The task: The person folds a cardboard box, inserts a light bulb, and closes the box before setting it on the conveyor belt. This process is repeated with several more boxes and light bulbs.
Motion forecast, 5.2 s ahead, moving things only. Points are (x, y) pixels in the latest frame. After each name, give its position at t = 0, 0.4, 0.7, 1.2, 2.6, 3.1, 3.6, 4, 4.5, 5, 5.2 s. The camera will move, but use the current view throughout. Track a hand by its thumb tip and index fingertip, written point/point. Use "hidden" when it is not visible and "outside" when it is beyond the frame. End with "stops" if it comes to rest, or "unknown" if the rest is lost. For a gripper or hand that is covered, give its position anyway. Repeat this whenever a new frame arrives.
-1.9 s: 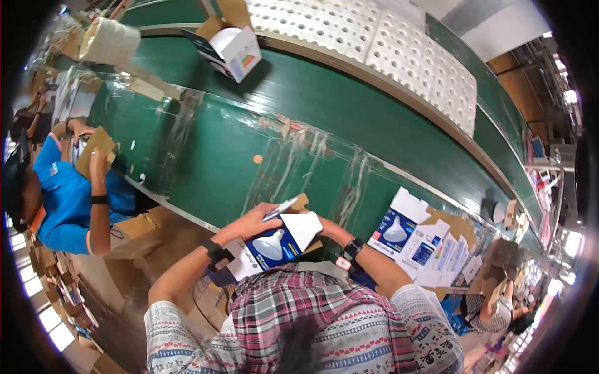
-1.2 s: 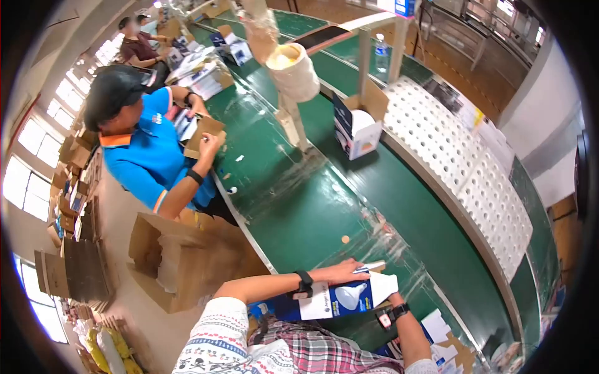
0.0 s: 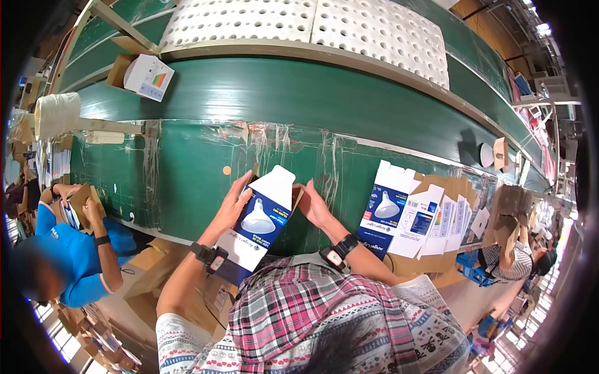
blue and white bulb box: (255, 223) (260, 225) (260, 223) (264, 219) (282, 202) (287, 197) (292, 196) (281, 172) (286, 184) (293, 191) (298, 204)
left hand: (251, 191)/(249, 172) (256, 192)/(259, 173) (258, 192)/(262, 175) (270, 189)/(267, 194) (283, 142)/(275, 159) (288, 143)/(274, 144) (292, 143)/(279, 151) (286, 142)/(282, 130) (242, 210)/(244, 176) (251, 204)/(249, 195) (273, 200)/(267, 182)
right hand: (305, 184)/(289, 187) (297, 206)/(288, 193) (287, 205)/(276, 197) (271, 199)/(268, 192) (301, 161)/(301, 164) (305, 153)/(303, 148) (314, 157)/(311, 156) (301, 154)/(302, 144) (311, 146)/(308, 146) (324, 137)/(320, 153) (323, 157)/(324, 167)

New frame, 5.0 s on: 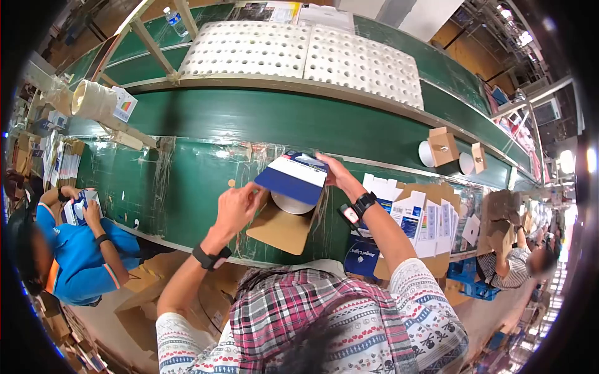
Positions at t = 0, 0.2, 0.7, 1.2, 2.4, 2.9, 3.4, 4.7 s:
blue and white bulb box: (292, 192) (298, 210) (319, 191) (323, 164) (264, 75) stops
blue and white bulb box: (388, 217) (388, 217) (388, 217) (388, 217) (375, 226) (358, 210) (286, 208) (269, 227)
white bulb with cardboard insert: (293, 200) (300, 213) (315, 190) (319, 168) (232, 80) stops
left hand: (258, 196)/(257, 189) (276, 194)/(271, 182) (293, 187)/(284, 168) (275, 165)/(272, 169) (357, 227)/(355, 220) (360, 169)/(364, 179) (296, 170)/(295, 165) (286, 217)/(279, 186)
right hand: (317, 153)/(314, 168) (317, 172)/(318, 182) (312, 196)/(312, 201) (370, 166)/(362, 161) (410, 215)/(419, 217) (363, 184)/(360, 179) (345, 192)/(347, 182) (379, 152)/(377, 144)

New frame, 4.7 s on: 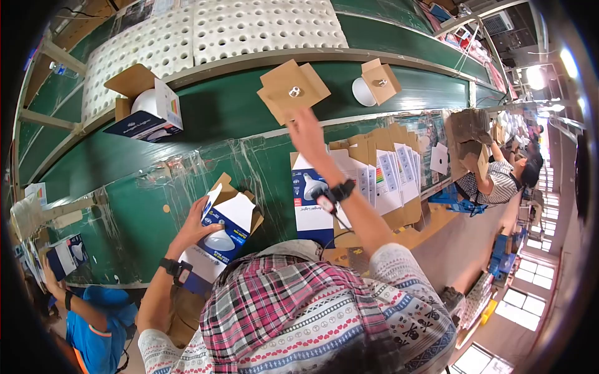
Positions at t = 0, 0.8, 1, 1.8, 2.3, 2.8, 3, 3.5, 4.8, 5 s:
blue and white bulb box: (217, 236) (206, 227) (205, 227) (205, 220) (205, 221) (204, 223) (201, 223) (206, 223) stops
white bulb with cardboard insert: (294, 93) (245, 170) (237, 183) (224, 190) hidden hidden hidden hidden hidden hidden
left hand: (221, 229)/(205, 196) (201, 218)/(201, 192) (199, 217)/(199, 192) (200, 215)/(197, 190) (210, 217)/(201, 191) (195, 205)/(191, 194) (189, 204)/(183, 195) (200, 190)/(201, 186) (207, 187)/(205, 199) (208, 187)/(205, 199)
right hand: (292, 123)/(287, 114) (251, 160)/(258, 161) (236, 176)/(241, 180) (224, 194)/(223, 196) (217, 212)/(213, 214) (250, 186)/(249, 187) (235, 181)/(225, 185) (226, 189)/(223, 193) (219, 217)/(224, 209) (220, 216)/(223, 213)

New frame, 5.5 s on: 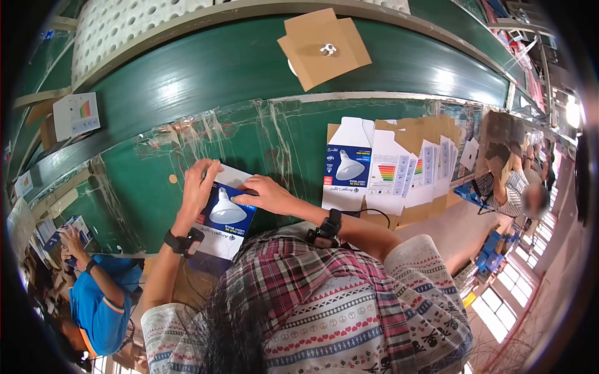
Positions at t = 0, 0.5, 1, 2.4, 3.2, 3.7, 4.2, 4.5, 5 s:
blue and white bulb box: (223, 217) (223, 208) (246, 205) (334, 180) (361, 24) (274, 27) stops
blue and white bulb box: (366, 170) (366, 170) (366, 170) (366, 170) (366, 170) (363, 173) (350, 158) (295, 185) (261, 198)
white bulb with cardboard insert: hidden hidden (247, 255) hidden (398, 28) (390, 56) stops
left hand: (216, 163)/(216, 170) (198, 261)/(176, 221) (219, 246)/(211, 221) (233, 220)/(233, 170) (279, 197)/(277, 182) (329, 180)/(318, 162) (332, 145)/(328, 140) (297, 211)/(299, 197) (274, 198)/(251, 152)
right hand: (237, 202)/(239, 194) (246, 166)/(248, 169) (279, 134)/(283, 127) (383, 180)/(372, 167) (377, 59)/(383, 38) (395, 153)/(404, 138) (395, 152)/(394, 146) (326, 190)/(322, 175) (322, 194)/(308, 189)

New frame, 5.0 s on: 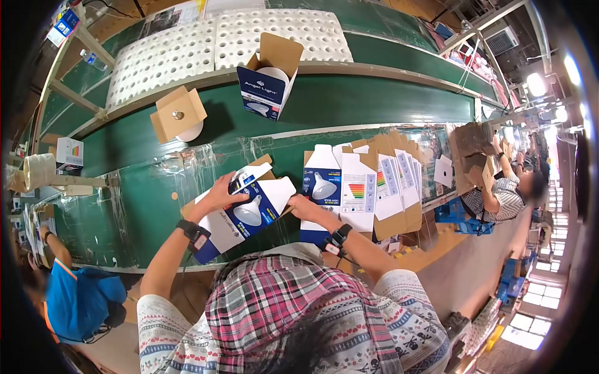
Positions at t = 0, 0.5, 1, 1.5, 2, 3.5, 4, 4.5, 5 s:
blue and white bulb box: (241, 210) (236, 221) (226, 218) (222, 219) (217, 231) (224, 227) (222, 222) stops
blue and white bulb box: (339, 192) (339, 192) (302, 169) (325, 193) (309, 188) stops
white bulb with cardboard insert: (180, 117) (180, 117) (180, 117) (180, 117) (180, 117) (270, 158) (261, 176) (251, 187) hidden
left hand: (247, 198)/(234, 171) (234, 203)/(227, 196) (217, 201)/(219, 201) (211, 200)/(210, 205) (211, 201)/(219, 207) (217, 205)/(216, 208) (209, 209)/(210, 209) (212, 207)/(214, 206) (213, 206)/(215, 205)
right hand: (293, 209)/(281, 206) (236, 147)/(231, 144) (270, 154)/(268, 137) (340, 221)/(328, 213) (160, 140)/(152, 136) (281, 147)/(281, 144) (267, 158)/(265, 159) (251, 173)/(249, 176) (251, 199)/(245, 193)

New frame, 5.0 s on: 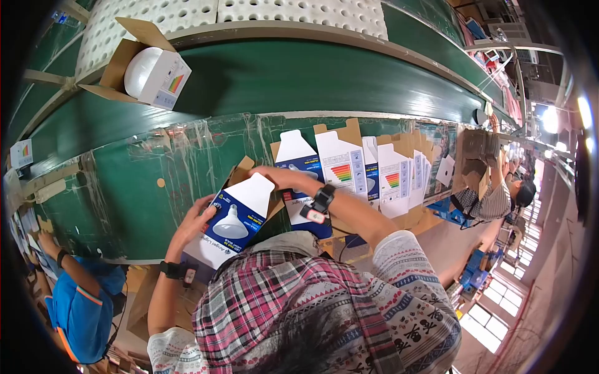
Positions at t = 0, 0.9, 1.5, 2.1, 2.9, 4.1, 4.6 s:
blue and white bulb box: (229, 223) (229, 225) (185, 218) (198, 209) (192, 208) (193, 198) (199, 197)
left hand: (213, 207)/(213, 197) (216, 216)/(210, 188) (157, 171)/(163, 148) (171, 158)/(167, 141) (179, 169)/(185, 169) (191, 176)/(183, 155) (190, 192)/(183, 169)
right hand: (256, 192)/(248, 182) (245, 205)/(236, 196) (221, 130)/(217, 120) (231, 155)/(221, 155) (206, 173)/(201, 162) (205, 188)/(207, 177) (211, 195)/(210, 179)

